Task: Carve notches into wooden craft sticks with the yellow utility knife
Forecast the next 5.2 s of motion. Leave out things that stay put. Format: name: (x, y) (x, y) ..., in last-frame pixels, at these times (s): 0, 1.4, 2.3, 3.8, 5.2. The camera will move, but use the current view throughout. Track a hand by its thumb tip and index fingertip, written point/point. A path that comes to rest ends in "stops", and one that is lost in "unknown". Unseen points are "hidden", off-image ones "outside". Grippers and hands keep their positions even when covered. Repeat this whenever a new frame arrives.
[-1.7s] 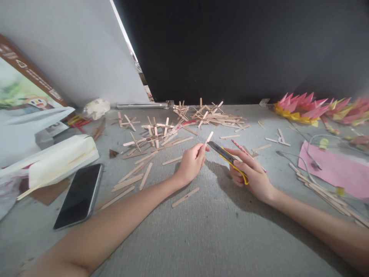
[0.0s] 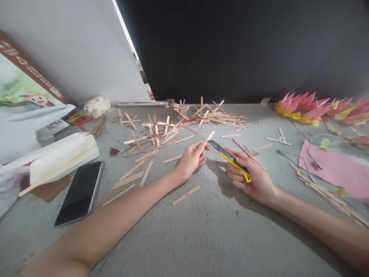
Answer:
yellow and black utility knife: (231, 158) (232, 158) (230, 159) (238, 153) (246, 166)
wooden craft stick: (208, 140) (207, 140) (207, 139) (223, 163) (208, 146)
left hand: (207, 143)/(207, 151) (207, 142)/(207, 151) (207, 143)/(207, 150) (221, 166)/(214, 176) (211, 147)/(209, 148)
right hand: (234, 159)/(224, 153) (235, 157)/(228, 154) (233, 160)/(223, 150) (229, 162)/(232, 162) (233, 176)/(237, 169)

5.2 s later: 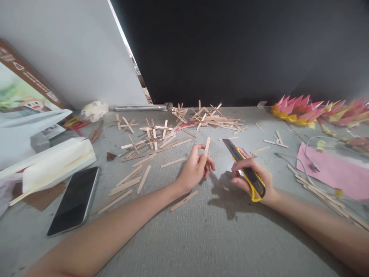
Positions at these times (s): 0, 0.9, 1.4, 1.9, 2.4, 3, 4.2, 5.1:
yellow and black utility knife: (244, 169) (238, 174) (237, 175) (237, 176) (237, 176) (238, 175) (248, 163) (241, 164)
left hand: (209, 151)/(208, 152) (211, 157)/(212, 149) (211, 158)/(212, 150) (211, 157)/(213, 151) (211, 158)/(212, 150) (211, 158)/(212, 150) (213, 155)/(213, 150) (209, 150)/(203, 156)
right hand: (231, 180)/(235, 173) (231, 173)/(221, 164) (232, 173)/(222, 166) (229, 174)/(220, 169) (229, 174)/(220, 169) (228, 172)/(220, 168) (240, 161)/(230, 156) (233, 166)/(227, 157)

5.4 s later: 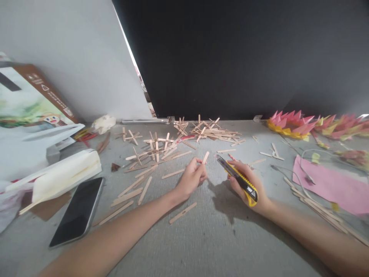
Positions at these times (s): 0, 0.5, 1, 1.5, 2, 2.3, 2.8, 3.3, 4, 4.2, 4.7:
yellow and black utility knife: (239, 178) (236, 166) (224, 171) (228, 175) (230, 174) (230, 173) (232, 170) (232, 169) (234, 176) (234, 174) (236, 173)
wooden craft stick: (205, 160) (206, 157) (207, 158) (213, 161) (213, 161) (213, 161) (213, 160) (206, 158) stops
left hand: (208, 163)/(203, 166) (207, 162)/(205, 167) (208, 163)/(209, 167) (210, 166)/(207, 173) (211, 165)/(209, 174) (211, 165)/(210, 174) (211, 165)/(211, 174) (206, 161)/(204, 171) (207, 162)/(211, 167) (207, 162)/(208, 161) (208, 164)/(204, 167)
right hand: (230, 178)/(227, 166) (233, 182)/(227, 161) (225, 178)/(221, 162) (226, 178)/(220, 170) (226, 176)/(220, 169) (227, 175)/(222, 169) (228, 172)/(225, 166) (230, 172)/(228, 165) (230, 180)/(227, 169) (231, 178)/(227, 169) (237, 171)/(228, 165)

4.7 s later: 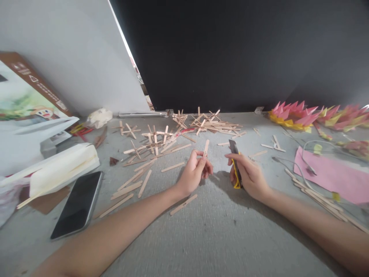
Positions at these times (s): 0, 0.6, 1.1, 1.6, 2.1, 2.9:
yellow and black utility knife: (236, 165) (236, 160) (254, 163) (244, 159) (239, 158) (240, 159)
wooden craft stick: (205, 152) (209, 151) (213, 170) (214, 169) (213, 169) (213, 172)
left hand: (208, 155)/(204, 159) (208, 158)/(207, 166) (211, 165)/(208, 173) (219, 179)/(214, 149) (219, 180)/(215, 151) (217, 169)/(219, 162)
right hand: (237, 162)/(228, 157) (235, 160)/(238, 148) (242, 155)/(236, 153) (231, 161)/(228, 160) (227, 161)/(230, 163) (227, 162)/(230, 163)

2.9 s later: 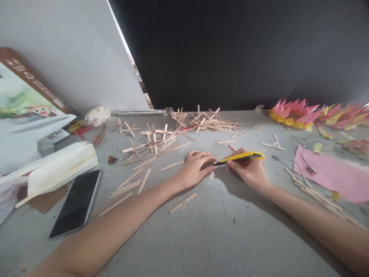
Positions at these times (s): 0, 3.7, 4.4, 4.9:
yellow and black utility knife: (239, 158) (220, 165) (217, 163) (222, 166)
left hand: (216, 168)/(218, 161) (212, 183)/(218, 154) (213, 182)/(216, 151) (212, 181)/(216, 151)
right hand: (227, 161)/(230, 162) (225, 164)/(222, 168) (223, 163)/(217, 166) (227, 169)/(217, 165)

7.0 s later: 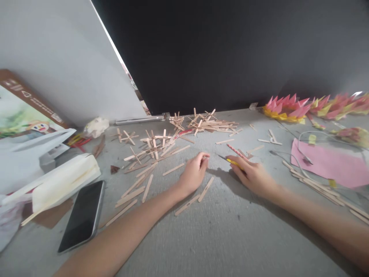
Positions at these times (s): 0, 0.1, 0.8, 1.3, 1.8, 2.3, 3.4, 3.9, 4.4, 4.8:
wooden craft stick: (206, 189) (206, 189) (207, 167) (208, 152) (208, 157) (211, 156) stops
left hand: (208, 157)/(210, 158) (207, 159)/(207, 166) (211, 170)/(211, 175) (209, 156)/(210, 156) (211, 159)/(214, 156) (213, 158)/(214, 160) (214, 159)/(213, 165) stops

